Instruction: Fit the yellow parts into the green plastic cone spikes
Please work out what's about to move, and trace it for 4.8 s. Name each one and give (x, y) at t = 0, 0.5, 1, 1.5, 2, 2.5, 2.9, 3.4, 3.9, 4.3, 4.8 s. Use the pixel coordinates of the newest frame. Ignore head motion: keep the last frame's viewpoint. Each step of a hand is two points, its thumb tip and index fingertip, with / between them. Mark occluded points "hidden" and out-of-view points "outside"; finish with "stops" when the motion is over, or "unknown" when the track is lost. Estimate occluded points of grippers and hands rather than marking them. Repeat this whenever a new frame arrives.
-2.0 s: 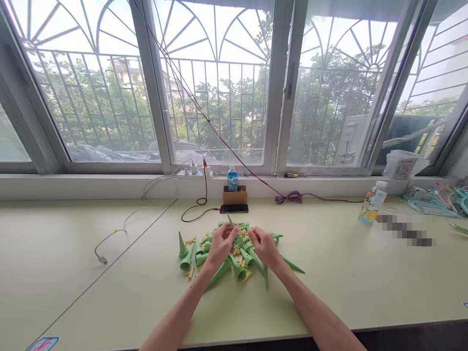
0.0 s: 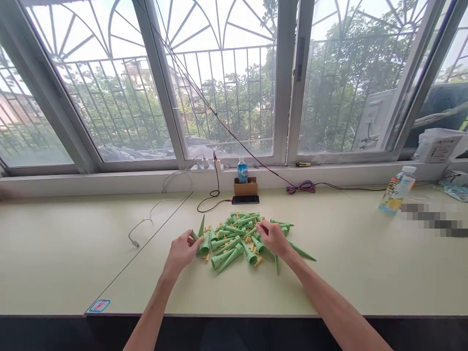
green plastic cone spike: (195, 236) (197, 232) (198, 228) (200, 229) (199, 229) (243, 226) (256, 223) (247, 228) (208, 211) (212, 212) (212, 213)
left hand: (202, 239)/(196, 243) (203, 239)/(197, 225) (207, 234)/(208, 228) (211, 235)/(207, 233) (209, 232)/(203, 231) (246, 232)/(246, 230) (251, 239)/(251, 234) (254, 234)/(254, 225) (219, 208)/(215, 210) (222, 211)/(218, 213) (221, 216)/(218, 214)
right hand: (257, 225)/(261, 235) (257, 226)/(261, 236) (257, 226)/(262, 237) (257, 227)/(261, 236) (256, 227)/(261, 236) (257, 221)/(255, 225) (258, 221)/(258, 226) (254, 226)/(255, 231) (257, 224)/(254, 226) (257, 224)/(254, 229) (257, 225)/(254, 231)

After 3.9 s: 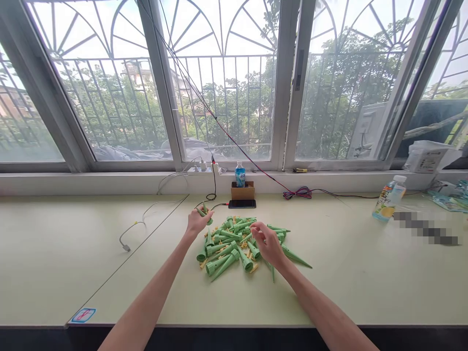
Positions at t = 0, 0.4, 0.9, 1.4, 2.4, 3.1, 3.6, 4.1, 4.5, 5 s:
green plastic cone spike: (204, 214) (208, 216) (208, 217) (210, 218) (216, 223) (213, 221) (213, 223) stops
green plastic cone spike: (208, 237) (208, 237) (208, 237) (214, 228) (220, 220) (224, 219) stops
left hand: (216, 212)/(211, 214) (219, 216)/(214, 217) (217, 220)/(214, 219) (218, 222)/(215, 222) (226, 222)/(224, 225) (221, 215)/(222, 220) (219, 213)/(219, 216) (214, 224)/(212, 231) (224, 231)/(221, 238) (226, 231)/(223, 240)
right hand: (254, 229)/(250, 231) (254, 230)/(251, 234) (254, 230)/(251, 236) (253, 231)/(250, 239) (252, 233)/(253, 243) (252, 233)/(253, 243) (252, 233)/(253, 243) (253, 231)/(253, 239) (254, 232)/(254, 239) (253, 237)/(251, 242)

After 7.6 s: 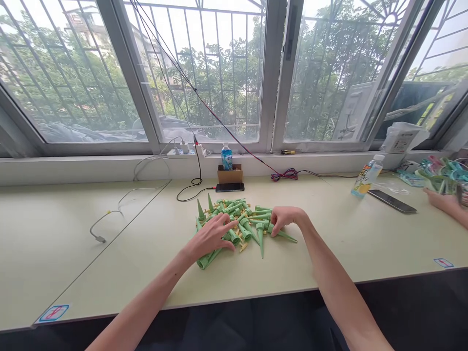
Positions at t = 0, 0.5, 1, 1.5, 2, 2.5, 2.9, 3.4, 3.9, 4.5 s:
green plastic cone spike: (282, 234) (272, 220) (246, 205) (241, 210) (235, 207) (231, 205) (228, 205) (226, 204) stops
left hand: (238, 249)/(240, 226) (245, 231)/(246, 218) (241, 221)/(245, 210) (237, 216)/(242, 211) (232, 211)/(238, 202) (235, 206)/(234, 210) (234, 205)/(229, 211) (234, 205)/(229, 211) (231, 202)/(224, 211) (233, 205)/(226, 214)
right hand: (274, 237)/(281, 227) (267, 215)/(277, 215) (242, 209)/(245, 208) (240, 215)/(241, 210) (237, 215)/(239, 210) (236, 216)/(238, 223) (234, 220)/(235, 212) (236, 218)/(236, 215) (251, 241)/(249, 242) (250, 248)/(249, 254)

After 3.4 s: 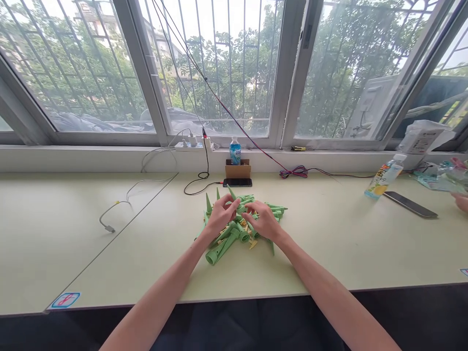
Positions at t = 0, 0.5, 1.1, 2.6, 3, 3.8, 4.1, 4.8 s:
small yellow plastic part: (252, 244) (252, 244) (247, 245) (248, 212) stops
left hand: (242, 200)/(236, 207) (239, 197)/(231, 206) (240, 200)/(232, 209) (242, 205)/(237, 211) (242, 205)/(237, 211) (244, 210)/(235, 213) stops
right hand: (243, 214)/(243, 211) (257, 238)/(255, 239) (256, 245)/(255, 251) (246, 214)/(249, 215) (246, 215)/(249, 214) stops

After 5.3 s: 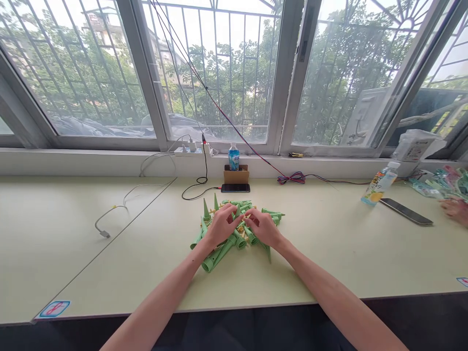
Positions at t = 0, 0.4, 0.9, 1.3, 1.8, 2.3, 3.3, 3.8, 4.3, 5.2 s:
left hand: (241, 216)/(234, 220) (242, 216)/(236, 220) (243, 215)/(236, 220) (243, 216)/(236, 221) (243, 218)/(237, 220) (242, 216)/(236, 219) (245, 218)/(248, 215) (243, 214)/(245, 210) (243, 213)/(245, 207) (246, 219)/(247, 205)
right hand: (245, 219)/(244, 219) (246, 217)/(244, 220) (245, 219)/(243, 220) (247, 218)/(244, 221) (249, 215)/(248, 224) (248, 214)/(246, 221) (249, 213)/(250, 223) (252, 211)/(251, 219) stops

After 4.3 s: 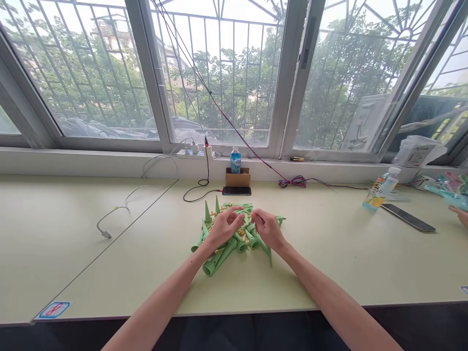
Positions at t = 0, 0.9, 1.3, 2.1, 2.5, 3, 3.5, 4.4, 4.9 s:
left hand: (244, 216)/(246, 210) (247, 222)/(248, 208) (248, 222)/(247, 205) (246, 218)/(243, 208) (247, 217)/(244, 226) (237, 209)/(244, 227) (240, 211)/(236, 230) (248, 221)/(247, 218) (249, 223)/(247, 220)

